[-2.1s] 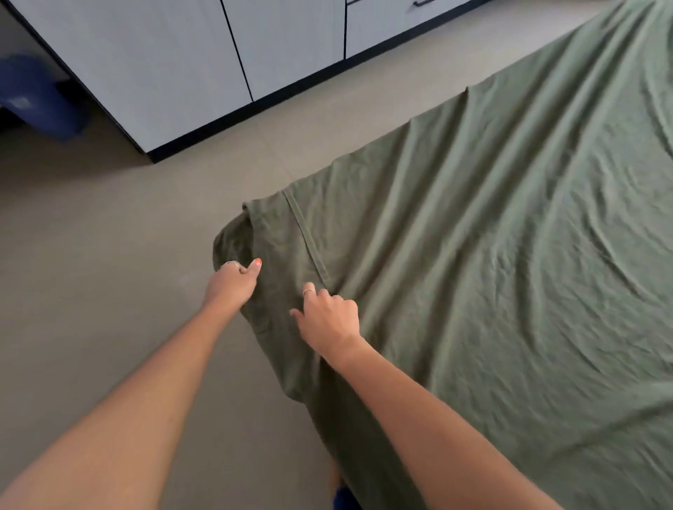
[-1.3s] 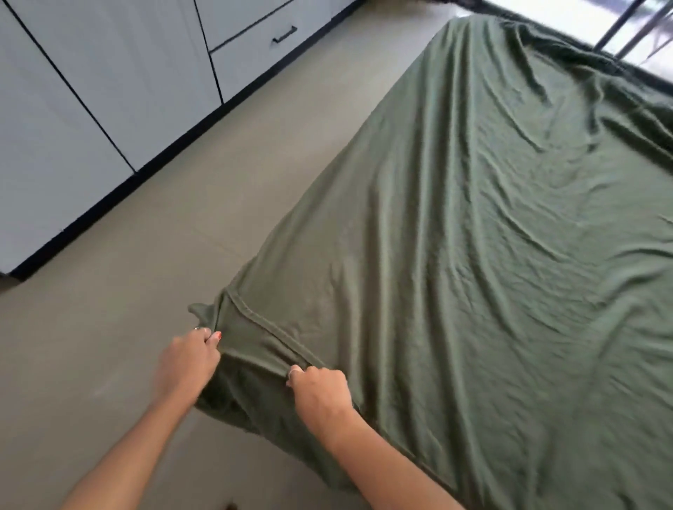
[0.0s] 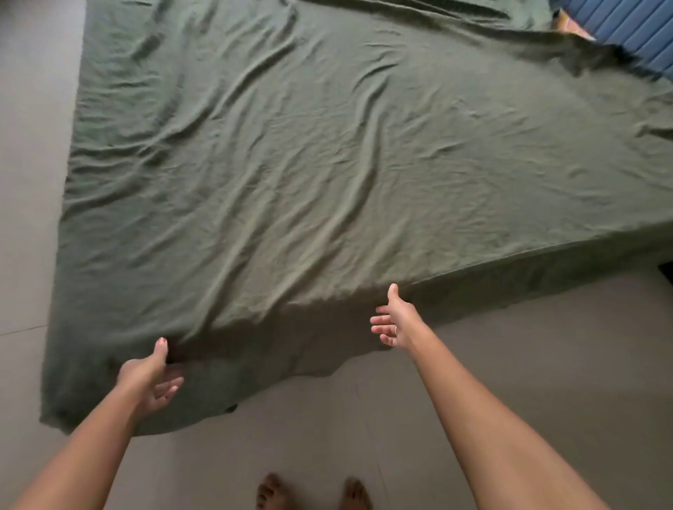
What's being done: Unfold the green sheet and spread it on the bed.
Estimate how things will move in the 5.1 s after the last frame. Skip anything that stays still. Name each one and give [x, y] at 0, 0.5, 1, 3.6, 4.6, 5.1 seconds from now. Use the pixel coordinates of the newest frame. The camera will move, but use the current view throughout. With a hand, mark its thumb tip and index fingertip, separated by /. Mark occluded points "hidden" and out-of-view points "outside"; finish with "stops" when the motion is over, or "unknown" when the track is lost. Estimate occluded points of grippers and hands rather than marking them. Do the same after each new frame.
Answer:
green bed sheet: [347, 179] [357, 178] [371, 171] hidden [316, 129] [294, 109]
left hand: [170, 342]/[175, 364] [143, 341]/[154, 348] [69, 345]/[56, 381] unknown
right hand: [393, 287]/[374, 312] [390, 303]/[383, 316] [317, 307]/[323, 325] unknown

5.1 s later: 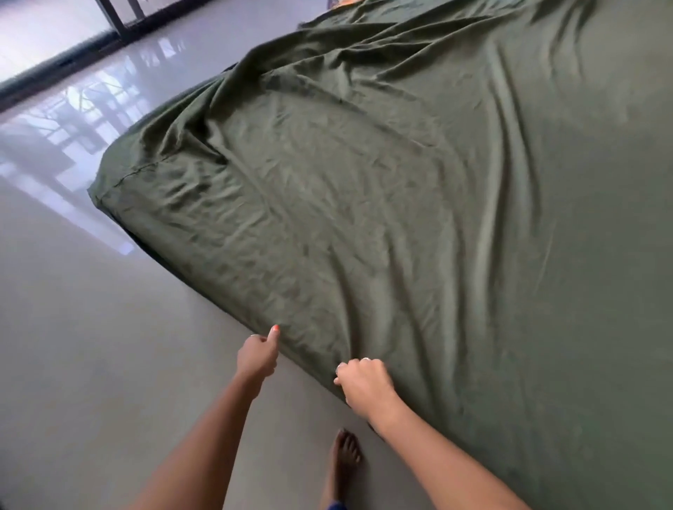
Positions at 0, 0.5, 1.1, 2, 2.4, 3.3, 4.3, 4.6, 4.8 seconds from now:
green bed sheet: [452, 210] [423, 196] [322, 169] [248, 147] [218, 135] [242, 93] [174, 55] [189, 56] [224, 61]
left hand: [275, 323]/[273, 351] [221, 313]/[231, 328] [152, 234]/[162, 252] [103, 225]/[112, 239] [88, 241]/[87, 252] [118, 154]/[97, 162] [41, 178]/[18, 172] [74, 114]/[72, 124] [122, 88]/[117, 95]
right hand: [336, 391]/[343, 379] [316, 395]/[313, 388] [224, 328]/[228, 303] [136, 249]/[154, 253] [102, 225]/[119, 229] [124, 126]/[152, 142] [60, 130]/[73, 142] [122, 85]/[135, 99] [153, 82]/[169, 97]

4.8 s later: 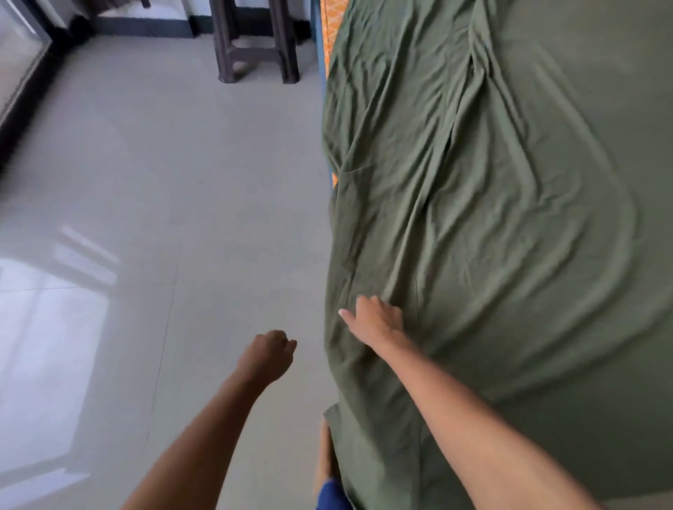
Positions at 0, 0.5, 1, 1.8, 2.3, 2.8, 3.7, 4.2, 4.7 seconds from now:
green bed sheet: [505, 242] [503, 224] [507, 185] [470, 114] [448, 114] [432, 87] [424, 36] [411, 0] outside
left hand: [291, 340]/[284, 353] [356, 229]/[336, 229] [303, 214]/[300, 221] [305, 147]/[294, 161] [340, 124]/[327, 133] [286, 113]/[281, 126] [337, 44]/[329, 51] [277, 42]/[276, 48] [323, 9]/[312, 19]
right hand: [343, 305]/[361, 307] [330, 297]/[345, 302] [333, 306]/[330, 305] [332, 163]/[334, 166] [325, 174]/[336, 161] [305, 135]/[303, 138] [334, 72]/[334, 76] [296, 55]/[297, 61] [333, 15]/[342, 30]

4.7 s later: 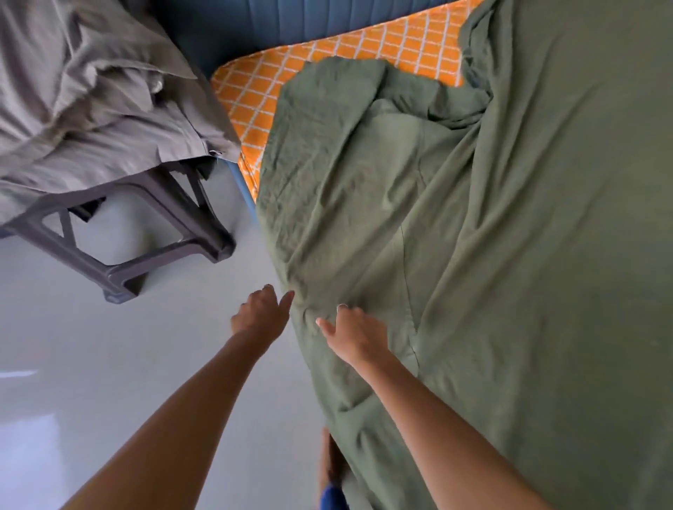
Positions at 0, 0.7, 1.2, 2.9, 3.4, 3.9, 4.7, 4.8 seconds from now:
green bed sheet: [494, 263] [429, 184] [400, 174] [390, 62] outside outside outside outside
stack of grey pillows: [100, 100] [100, 100] [100, 100] [100, 100] [100, 100] [100, 100] [50, 83] [60, 86]
left hand: [289, 290]/[270, 300] [238, 241]/[243, 255] [262, 173]/[248, 196] [256, 80]/[253, 86] [191, 60]/[170, 60] [211, 85]/[203, 79] [175, 96]/[171, 106] [180, 94]/[177, 103]
right hand: [321, 314]/[340, 315] [267, 297]/[265, 295] [302, 184]/[317, 195] [367, 72]/[366, 79] [285, 41]/[284, 31] [318, 89]/[319, 84] [144, 92]/[172, 123] [155, 97]/[177, 127]

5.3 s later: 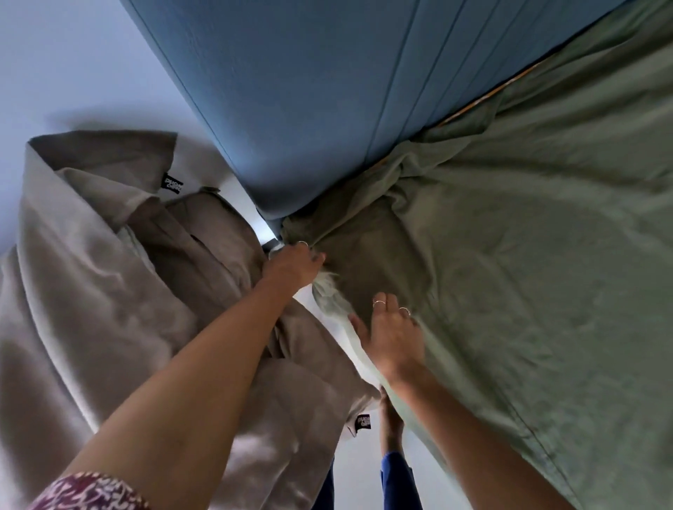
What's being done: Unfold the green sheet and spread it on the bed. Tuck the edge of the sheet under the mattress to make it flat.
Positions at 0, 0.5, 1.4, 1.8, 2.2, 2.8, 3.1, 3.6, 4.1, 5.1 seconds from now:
green bed sheet: [526, 263] [522, 259] outside [635, 313] [635, 313] outside outside outside outside outside
left hand: [322, 250]/[304, 260] [321, 240]/[312, 252] [373, 275]/[350, 247] [455, 505]/[476, 469] outside outside outside outside outside outside
right hand: [350, 312]/[374, 302] [377, 323]/[363, 313] [460, 398]/[458, 400] outside outside outside outside outside outside outside

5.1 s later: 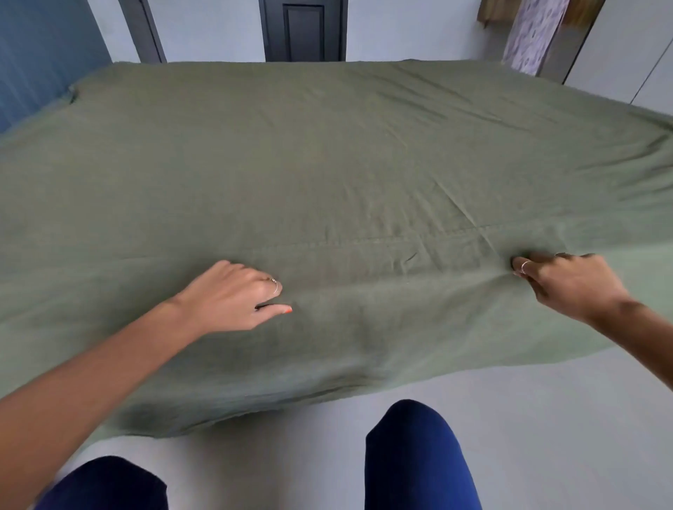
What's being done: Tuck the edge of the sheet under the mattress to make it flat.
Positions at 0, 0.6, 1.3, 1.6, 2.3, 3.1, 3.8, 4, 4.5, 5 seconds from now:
green bed sheet: [326, 200] [354, 201] [376, 196] [402, 189] [428, 182] [508, 157] [566, 145] [595, 127] [634, 128] [636, 123]
left hand: [286, 304]/[251, 301] [358, 291]/[328, 281] [381, 276]/[354, 258] [506, 270]/[485, 254] [540, 249]/[548, 251] [640, 245]/[640, 247] outside outside outside outside
right hand: [527, 272]/[514, 265] [553, 265]/[574, 242] [601, 264]/[611, 269] outside/[671, 280] [661, 255]/[653, 273] outside outside outside outside outside

